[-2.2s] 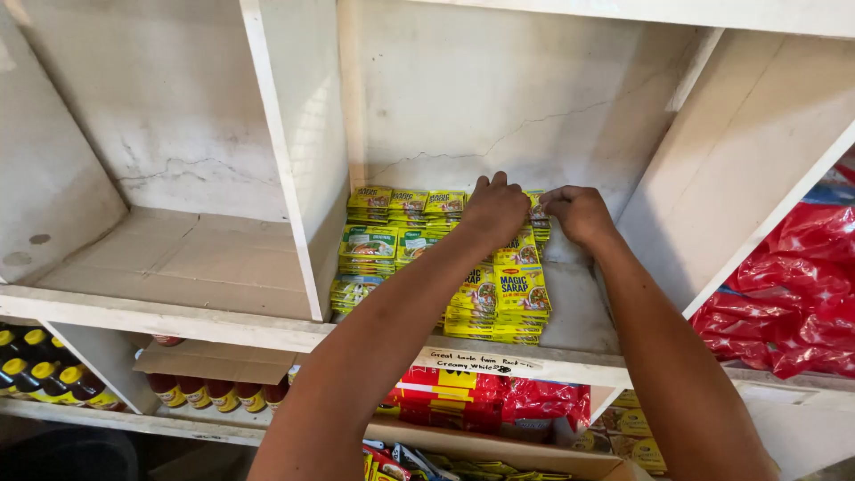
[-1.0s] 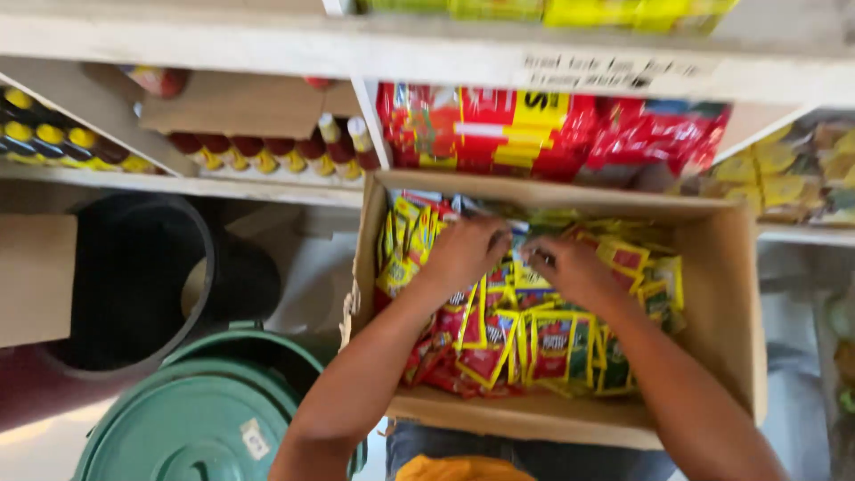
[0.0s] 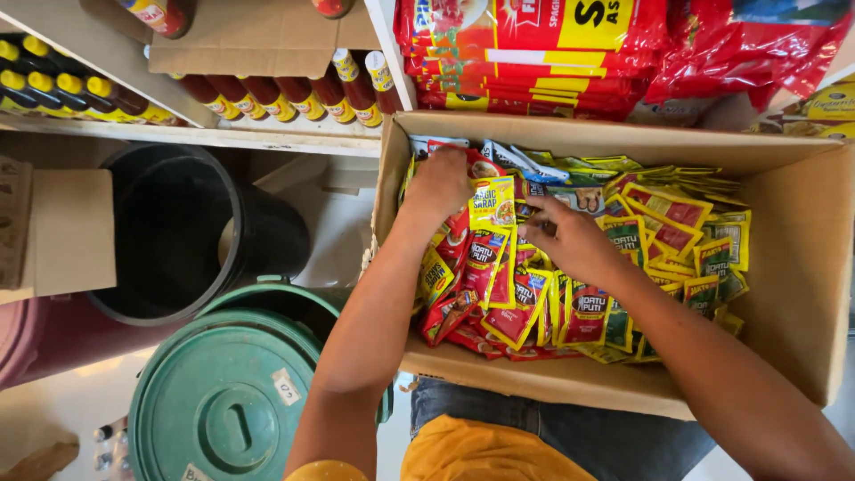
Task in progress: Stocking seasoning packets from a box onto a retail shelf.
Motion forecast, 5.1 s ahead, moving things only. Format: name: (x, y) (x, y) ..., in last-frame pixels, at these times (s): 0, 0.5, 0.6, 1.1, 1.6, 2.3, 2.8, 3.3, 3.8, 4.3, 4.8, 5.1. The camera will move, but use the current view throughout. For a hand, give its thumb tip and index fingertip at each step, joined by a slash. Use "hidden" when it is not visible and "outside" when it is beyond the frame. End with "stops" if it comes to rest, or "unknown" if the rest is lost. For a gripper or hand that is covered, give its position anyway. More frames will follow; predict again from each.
yellow Magic Sarap sachet: hidden hidden hidden (532, 218) (559, 205) (560, 206) (563, 185) (567, 176) (665, 44) outside outside outside
yellow Magic Sarap sachet: hidden (452, 184) (450, 183) (489, 188) (500, 230) (501, 252) stops
yellow Magic Sarap sachet: (492, 203) (479, 274) stops
left hand: (463, 180)/(461, 162) (444, 155)/(445, 143) (437, 179)/(433, 161) (486, 194)/(470, 171) (496, 209)/(491, 174) (557, 209)/(542, 217) (554, 193)/(549, 181) (547, 188)/(546, 179) (635, 72)/(642, 46) outside outside outside
right hand: (522, 233)/(529, 201) (575, 224)/(572, 216) (562, 232)/(562, 204) (536, 237)/(539, 191) (568, 217)/(580, 213) (569, 199)/(562, 194) (585, 186)/(602, 163) (594, 185)/(588, 177) (721, 52)/(706, 34) outside outside outside

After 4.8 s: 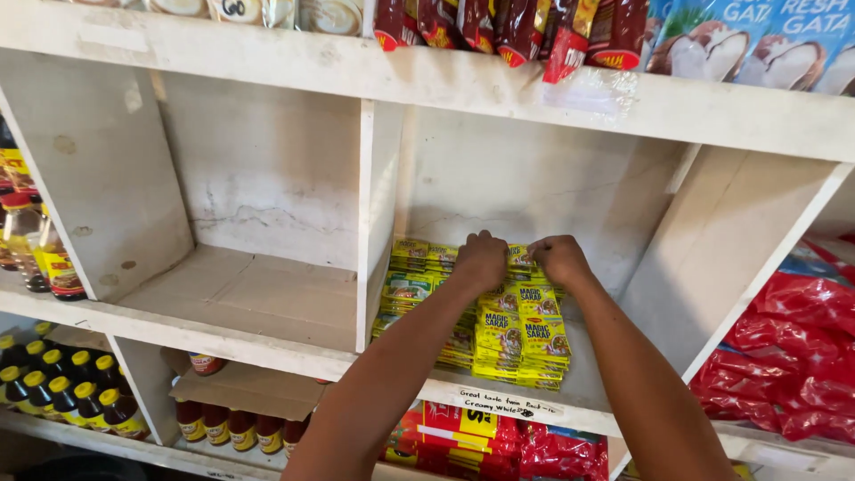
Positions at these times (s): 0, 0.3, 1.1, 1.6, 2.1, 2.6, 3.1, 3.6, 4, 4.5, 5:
yellow Magic Sarap sachet: outside outside outside outside outside outside outside outside outside outside (491, 354)
left hand: (504, 262)/(502, 255) (496, 271)/(502, 267) (514, 357)/(521, 341) outside outside outside outside outside outside outside (473, 353)/(476, 350)
right hand: (534, 253)/(531, 253) (532, 257)/(533, 255) (557, 363)/(550, 354) outside outside outside outside outside outside outside (523, 353)/(520, 349)

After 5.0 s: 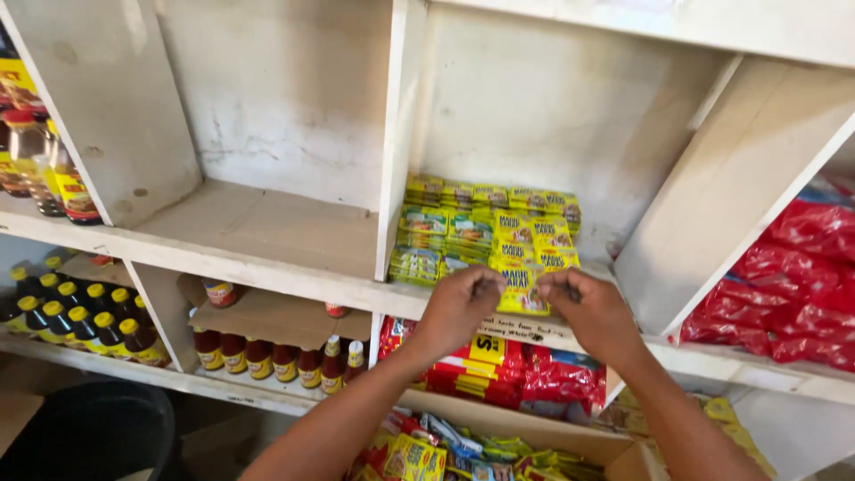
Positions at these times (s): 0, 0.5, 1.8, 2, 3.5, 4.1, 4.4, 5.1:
yellow Magic Sarap sachet: (520, 289) (497, 188) (489, 185) stops
yellow Magic Sarap sachet: hidden hidden hidden hidden (465, 477) (482, 447) (486, 442) (486, 435)
left hand: (499, 290)/(501, 288) (486, 208)/(487, 190) (499, 258)/(504, 246) (502, 364)/(497, 362) (476, 461)/(463, 456) (483, 453)/(474, 459) (489, 456)/(483, 455) (478, 443)/(472, 440)
right hand: (546, 292)/(542, 288) (515, 189)/(515, 186) (531, 234)/(528, 232) (514, 361)/(512, 352) (477, 477)/(480, 479) (492, 462)/(488, 462) (496, 450)/(487, 449) (500, 449)/(497, 449)

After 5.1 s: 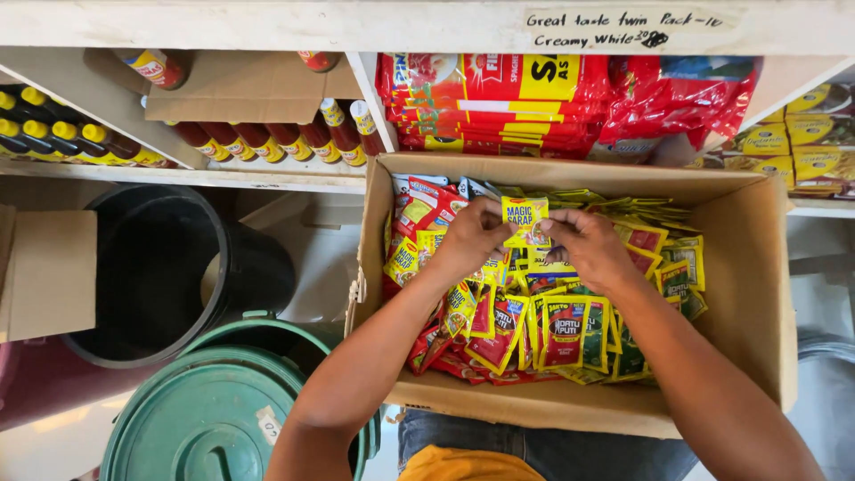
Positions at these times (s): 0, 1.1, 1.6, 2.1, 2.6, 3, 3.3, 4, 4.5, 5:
yellow Magic Sarap sachet: (525, 222) outside outside outside outside outside outside hidden hidden hidden
yellow Magic Sarap sachet: hidden hidden hidden hidden hidden hidden hidden (490, 252) (501, 247) (513, 261)
left hand: (516, 225)/(508, 222) outside outside outside outside outside (497, 186)/(480, 177) (475, 254)/(485, 224) (495, 257)/(487, 250) (507, 274)/(494, 270)
right hand: (544, 225)/(539, 224) outside outside outside outside outside (509, 191)/(504, 176) (500, 261)/(510, 261) (513, 243)/(514, 244) (514, 237)/(513, 237)

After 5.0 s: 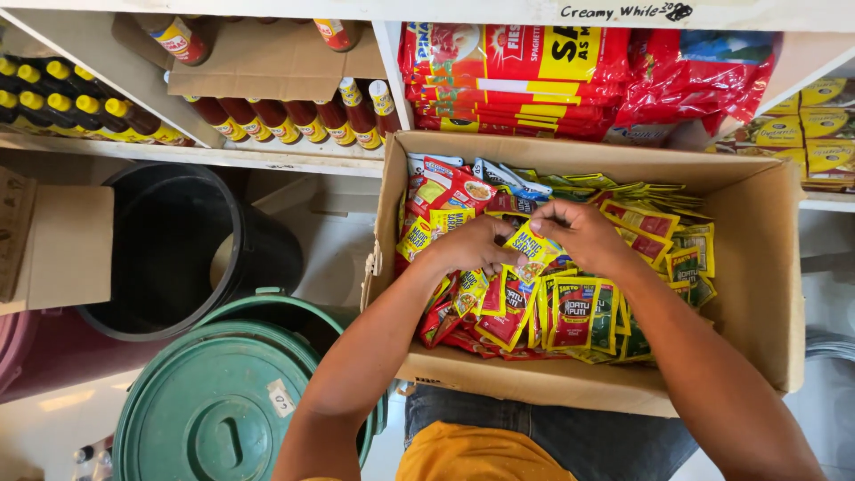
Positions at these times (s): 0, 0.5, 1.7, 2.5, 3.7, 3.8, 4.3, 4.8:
yellow Magic Sarap sachet: (530, 251) (523, 214) (513, 130) outside outside outside stops
left hand: (524, 264)/(511, 259) (522, 218)/(525, 215) (477, 149)/(481, 133) outside outside outside (521, 189)/(517, 174) (506, 249)/(503, 242)
right hand: (533, 228)/(531, 228) (538, 217)/(530, 213) (543, 137)/(540, 125) outside outside outside (519, 240)/(525, 236) (500, 288)/(504, 282)

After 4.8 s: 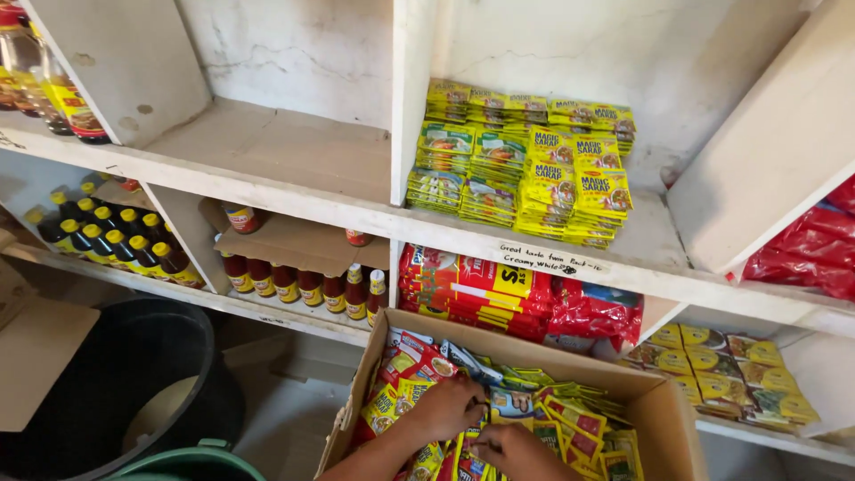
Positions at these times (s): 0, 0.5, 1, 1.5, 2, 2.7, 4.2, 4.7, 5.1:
yellow Magic Sarap sachet: hidden hidden hidden hidden (441, 398) (497, 410) (516, 363) (622, 198) (638, 91)
left hand: (482, 412)/(479, 406) (487, 419)/(481, 409) (477, 386)/(475, 376) (466, 394)/(469, 380) (432, 395)/(431, 365) (497, 413)/(497, 407) (504, 374)/(504, 368) (606, 231)/(608, 214) (619, 100)/(626, 97)
right hand: (474, 454)/(478, 449) (479, 448)/(486, 448) (493, 441)/(499, 443) (498, 418)/(495, 409) (494, 425)/(491, 412) (512, 400)/(503, 404) (540, 374)/(536, 367) (652, 214)/(643, 207) (661, 95)/(654, 98)

